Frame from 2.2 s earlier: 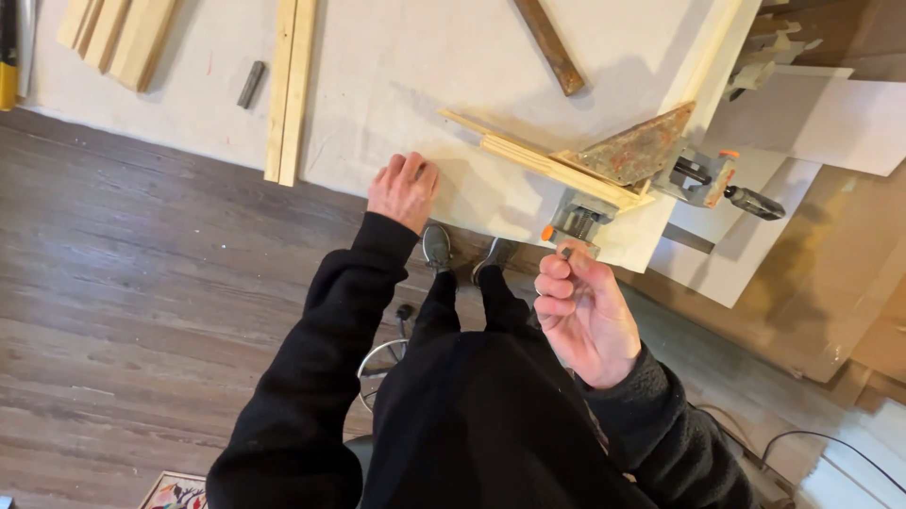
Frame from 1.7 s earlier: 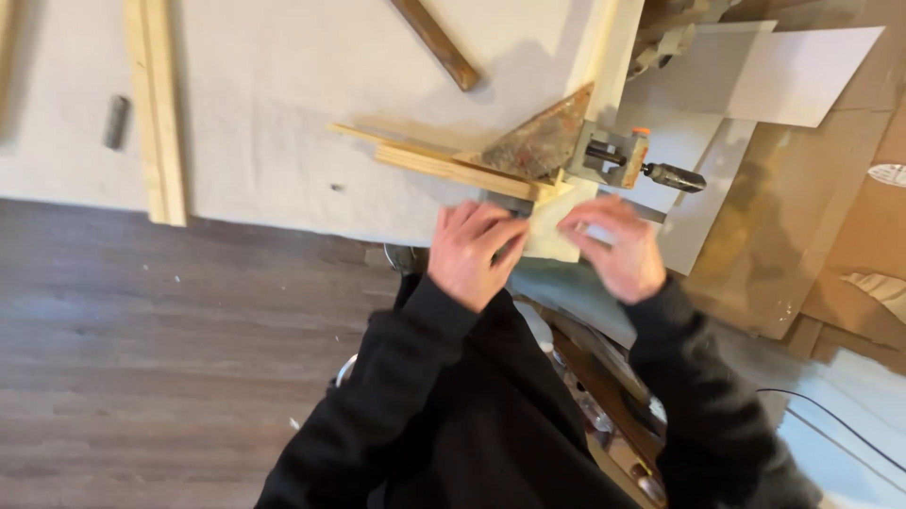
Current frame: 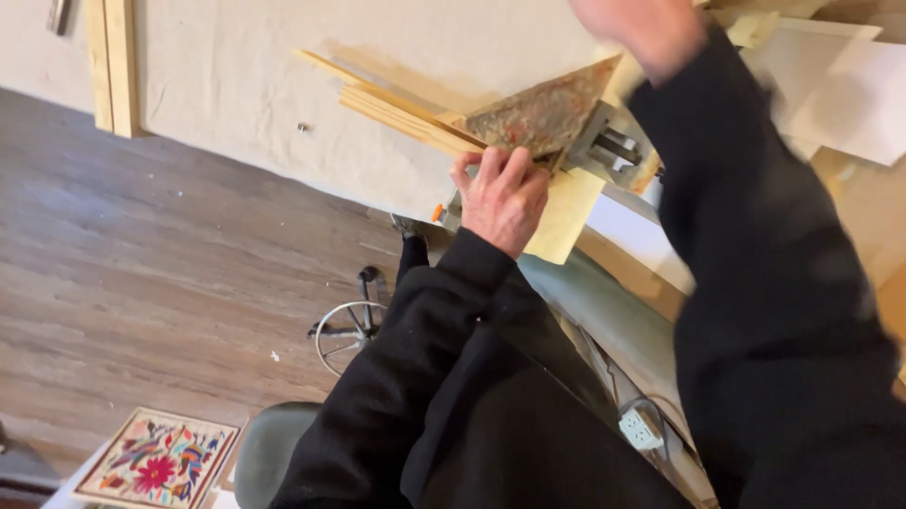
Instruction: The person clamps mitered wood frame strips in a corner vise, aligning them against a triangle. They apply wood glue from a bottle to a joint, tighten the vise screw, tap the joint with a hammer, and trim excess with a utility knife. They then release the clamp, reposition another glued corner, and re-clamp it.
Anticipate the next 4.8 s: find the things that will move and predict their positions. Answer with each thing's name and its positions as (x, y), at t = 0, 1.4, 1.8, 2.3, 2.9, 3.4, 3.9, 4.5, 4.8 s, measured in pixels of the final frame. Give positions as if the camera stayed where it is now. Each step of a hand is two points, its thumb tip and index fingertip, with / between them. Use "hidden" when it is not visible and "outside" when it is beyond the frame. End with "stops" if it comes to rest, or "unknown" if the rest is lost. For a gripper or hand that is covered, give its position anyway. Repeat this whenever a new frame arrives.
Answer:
wooden-handled hammer: hidden (598, 270) (590, 266) (592, 267) (588, 259) (610, 257) (648, 265) (594, 240) (600, 236)
left hand: (543, 189)/(537, 193) (537, 192)/(533, 191) (538, 190)/(536, 186) (540, 189)/(538, 185) (542, 191)/(537, 189) (535, 186)/(532, 189) (527, 187)/(547, 95) (522, 190)/(539, 95) (520, 187)/(537, 98)
right hand: outside/(616, 29) (606, 342)/(623, 314) (597, 337)/(615, 309) (596, 337)/(614, 310) (595, 334)/(610, 308) (612, 336)/(628, 311) (615, 347)/(628, 317) (586, 324)/(594, 311) (587, 322)/(594, 307)

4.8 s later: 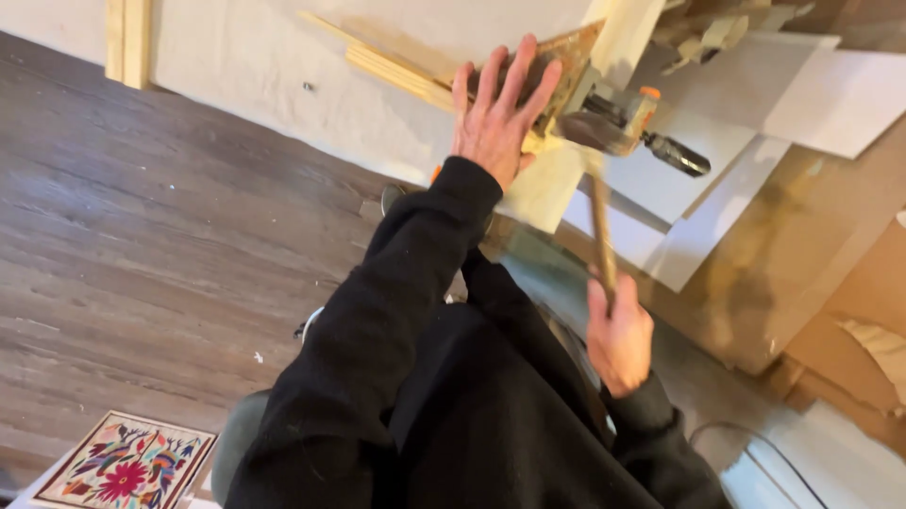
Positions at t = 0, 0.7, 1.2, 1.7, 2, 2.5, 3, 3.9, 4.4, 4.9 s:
wooden-handled hammer: (600, 223) (624, 228) (634, 230) outside outside outside stops
black paint-worn vise screw handle: (678, 154) (678, 154) (678, 154) (678, 154) (678, 154) (678, 154) (659, 165) (694, 160) (693, 147) (683, 163)
black vise screw handle: hidden hidden hidden hidden hidden (432, 245) (437, 253) (445, 251) (444, 265) (441, 267)
left hand: (532, 160)/(559, 64) (533, 161)/(559, 65) (533, 163)/(559, 66) (507, 163)/(525, 122) (518, 162)/(529, 123) (449, 253)/(422, 242) (458, 246)/(444, 261) (457, 260)/(434, 246) (425, 255)/(456, 281) (453, 270)/(431, 260)
right hand: (592, 291)/(599, 277) (599, 294)/(605, 278) (613, 294)/(614, 282) (641, 118)/(650, 87) outside (654, 83)/(651, 76) (638, 176)/(655, 179) (712, 141)/(685, 174) (701, 165)/(713, 168) (708, 156)/(693, 158)

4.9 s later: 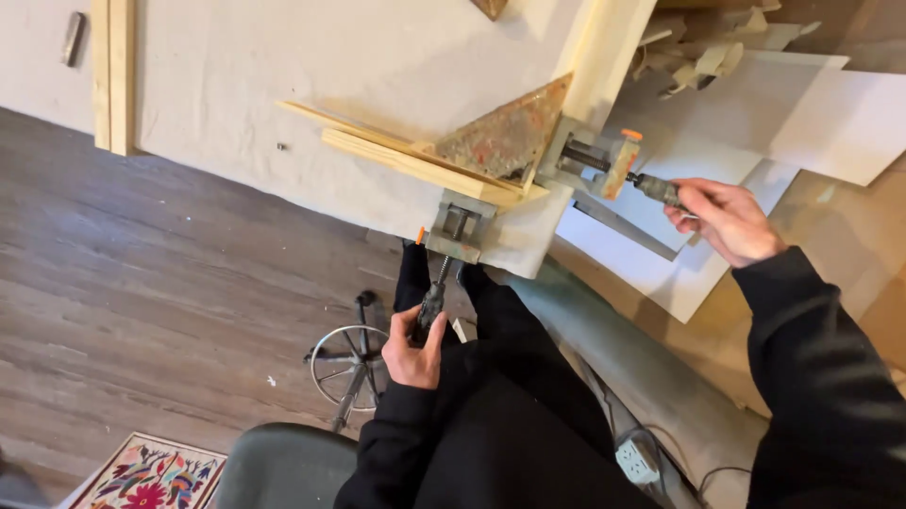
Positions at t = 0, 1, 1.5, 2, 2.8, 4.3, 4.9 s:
paint-stained triangle block: (512, 134) (512, 134) (512, 134) (507, 136) (474, 34) hidden (465, 77)
L-shaped joined wood frame corner: (578, 59) (578, 59) (578, 59) (578, 59) (578, 59) outside outside
black vise screw handle: (428, 312) (425, 313) (442, 329) stops
left hand: (442, 311)/(421, 302) (439, 314)/(424, 307) (408, 287)/(398, 275) (493, 184)/(457, 117) (479, 82)/outside unknown
right hand: (689, 187)/(674, 189) (695, 184)/(680, 205) (663, 205)/(700, 177) (657, 215)/(697, 175) (614, 93)/(640, 61) unknown

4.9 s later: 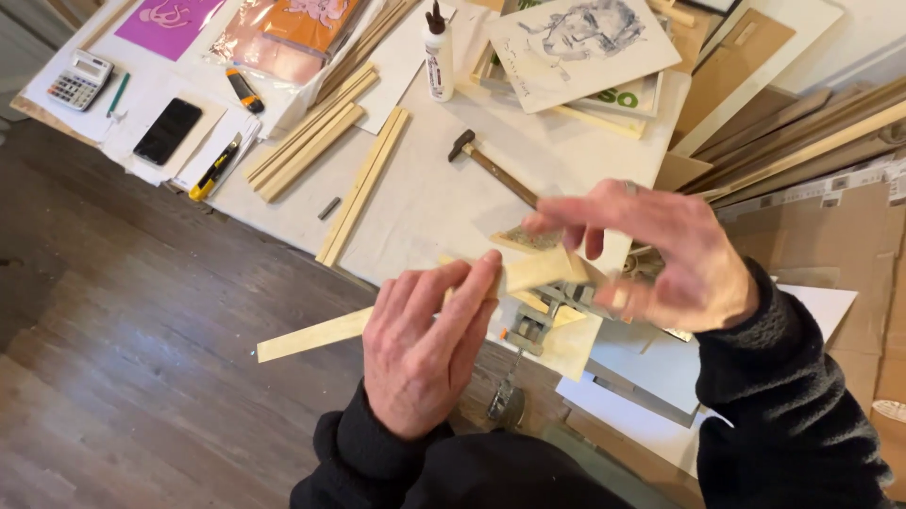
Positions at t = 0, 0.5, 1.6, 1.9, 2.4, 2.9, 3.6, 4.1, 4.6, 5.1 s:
L-shaped joined wood frame corner: (488, 286) (411, 267) (384, 236) (389, 222) (404, 214) (414, 194) (413, 169) stops
yellow and black utility knife: (217, 167) (217, 167) (217, 167) (217, 167) (217, 167) (217, 167) (217, 167) (248, 133) (511, 342) (588, 332)
left hand: (490, 299)/(487, 247) (382, 248)/(376, 190) (357, 189)/(351, 139) (240, 219)/(228, 191) (334, 293)/(323, 275) (359, 264)/(350, 255) (286, 167)/(269, 147) (235, 152)/(232, 137) (514, 354)/(516, 340) (553, 304)/(572, 281)
right hand: (582, 296)/(547, 210) (459, 315)/(446, 200) (428, 197)/(418, 120) (483, 208)/(482, 215) (383, 180)/(378, 185) (400, 199)/(398, 196) (570, 406)/(558, 423) (539, 398)/(536, 401) (531, 323)/(544, 296) (588, 318)/(597, 302)

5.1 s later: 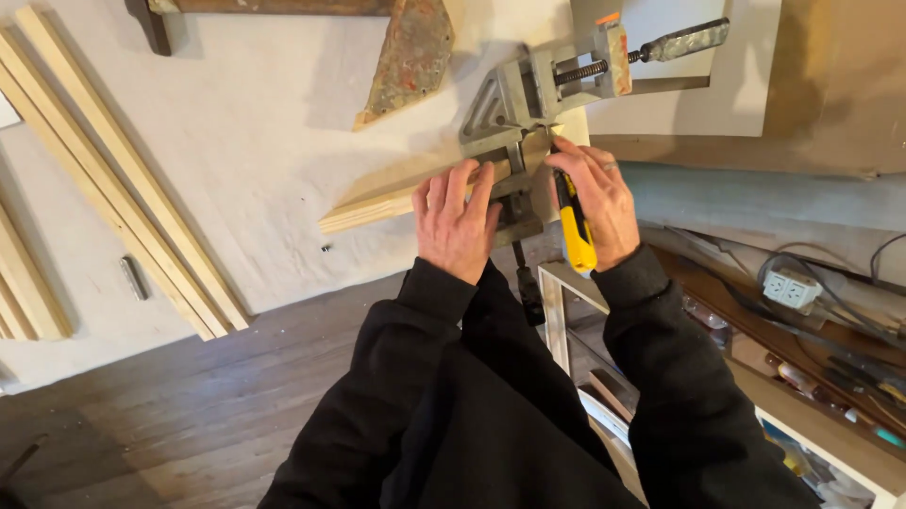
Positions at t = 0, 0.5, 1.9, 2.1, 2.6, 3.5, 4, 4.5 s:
yellow and black utility knife: (569, 209) (576, 205) (578, 263) (495, 308) (170, 391) (135, 336) stops
short mitered wood strip: (25, 262) (25, 262) (25, 262) (25, 262) (25, 262) (25, 262) (25, 262) outside
left hand: (496, 210)/(490, 166) (489, 204)/(487, 166) (483, 289)/(476, 273) (394, 351)/(404, 348) (249, 497)/(272, 485) (22, 255)/outside outside outside
right hand: (553, 191)/(548, 165) (561, 198)/(542, 168) (547, 270)/(533, 250) (476, 315)/(461, 298) (187, 395)/(147, 403) (148, 387)/(141, 380) (76, 263)/(109, 252) (27, 250)/(41, 241)

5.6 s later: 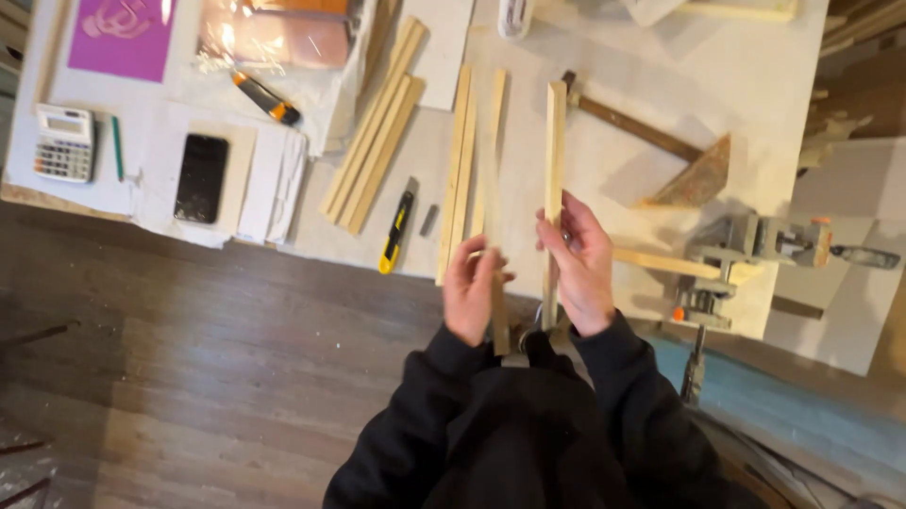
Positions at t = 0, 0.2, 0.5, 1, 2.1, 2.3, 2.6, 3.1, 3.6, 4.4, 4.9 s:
L-shaped joined wood frame corner: (490, 163) (490, 163) (490, 163) (490, 163) (490, 163) (490, 163) (488, 150) (476, 136) (469, 129) stops
long mitered wood strip: (493, 212) (542, 206) (594, 202) (602, 206) (586, 212) (534, 226) (497, 204) (490, 200) (494, 233) (460, 249) (442, 253)
short mitered wood strip: (553, 198) (583, 201) (612, 198) (619, 201) (600, 204) (547, 212) (511, 197) (505, 190) (510, 230) (506, 231) (525, 204)
left hand: (492, 255)/(492, 243) (544, 259)/(540, 242) (579, 262)/(575, 243) (485, 193)/(460, 155) (453, 289)/(446, 283) (450, 280)/(422, 270) (467, 248)/(446, 221) (469, 250)/(463, 219) (494, 195)/(487, 174) (516, 234)/(487, 194) (501, 246)/(489, 202)
right hand: (545, 227)/(557, 191) (570, 229)/(578, 204) (600, 218)/(603, 201) (609, 224)/(612, 207) (591, 230)/(591, 217) (541, 224)/(542, 213) (502, 197)/(504, 191) (493, 188)/(496, 183) (502, 242)/(501, 231) (509, 273)/(514, 239) (514, 209)/(523, 186)

